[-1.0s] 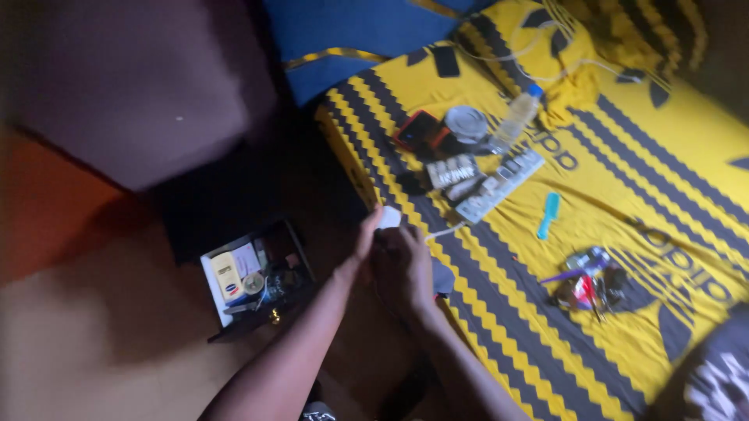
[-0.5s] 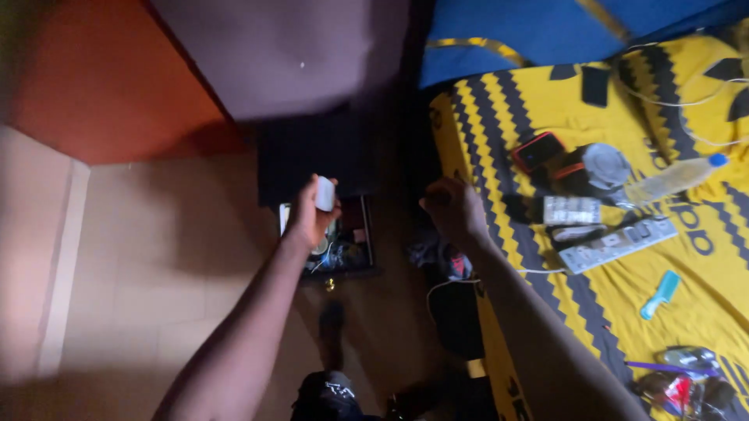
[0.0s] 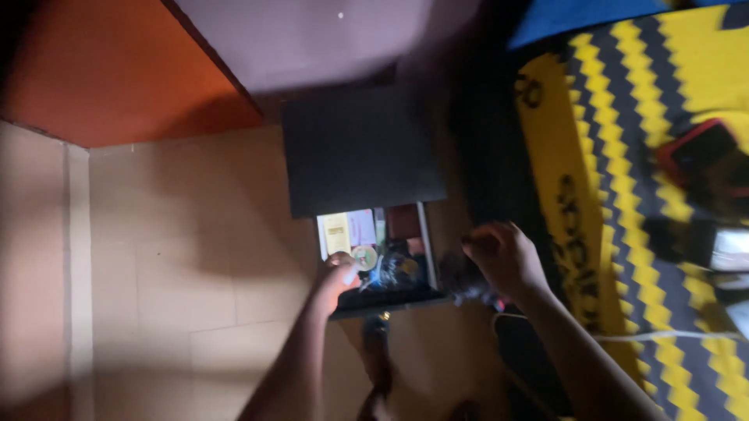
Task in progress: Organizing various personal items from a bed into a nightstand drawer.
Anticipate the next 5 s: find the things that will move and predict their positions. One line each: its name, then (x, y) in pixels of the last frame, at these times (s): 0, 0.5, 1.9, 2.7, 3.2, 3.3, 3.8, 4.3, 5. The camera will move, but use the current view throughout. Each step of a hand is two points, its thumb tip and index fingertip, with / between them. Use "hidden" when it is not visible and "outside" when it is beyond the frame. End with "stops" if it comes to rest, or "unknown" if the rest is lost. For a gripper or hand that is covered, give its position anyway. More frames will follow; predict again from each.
small white case: (350, 274) (356, 289) hidden hidden hidden hidden hidden hidden hidden
dark grey cloth: (466, 281) (436, 280) outside outside outside outside outside outside outside
left hand: (354, 260)/(353, 263) (348, 285)/(344, 286) (664, 270)/(661, 261) (668, 357)/(655, 348) (706, 388)/(688, 376) (732, 404)/(711, 390) outside outside outside
right hand: (466, 246)/(476, 232) (442, 267)/(448, 259) outside outside outside outside outside outside outside

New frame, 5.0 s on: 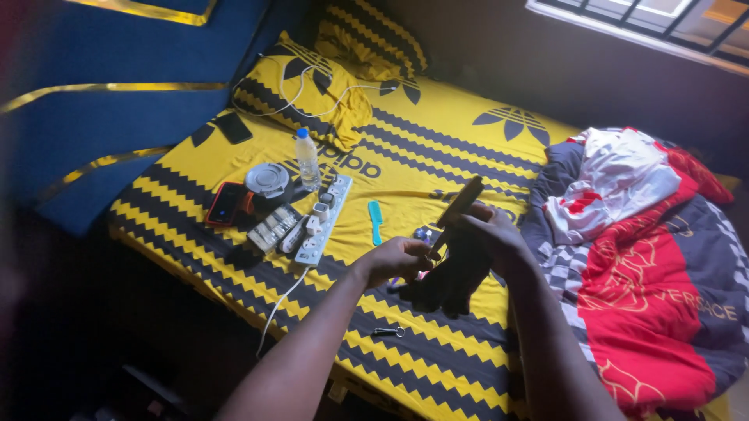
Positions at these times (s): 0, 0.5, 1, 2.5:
dark grey cloth: (451, 277) (386, 277) (278, 302) outside
brown wallet: (461, 202) (389, 202) (285, 228) outside
small flat gold packet: (438, 243) (367, 248) (261, 281) outside
left hand: (430, 265)/(439, 259) (371, 235)/(376, 235) (246, 290)/(259, 278) outside
right hand: (456, 220)/(447, 219) (382, 222)/(378, 220) (274, 244)/(273, 238) outside

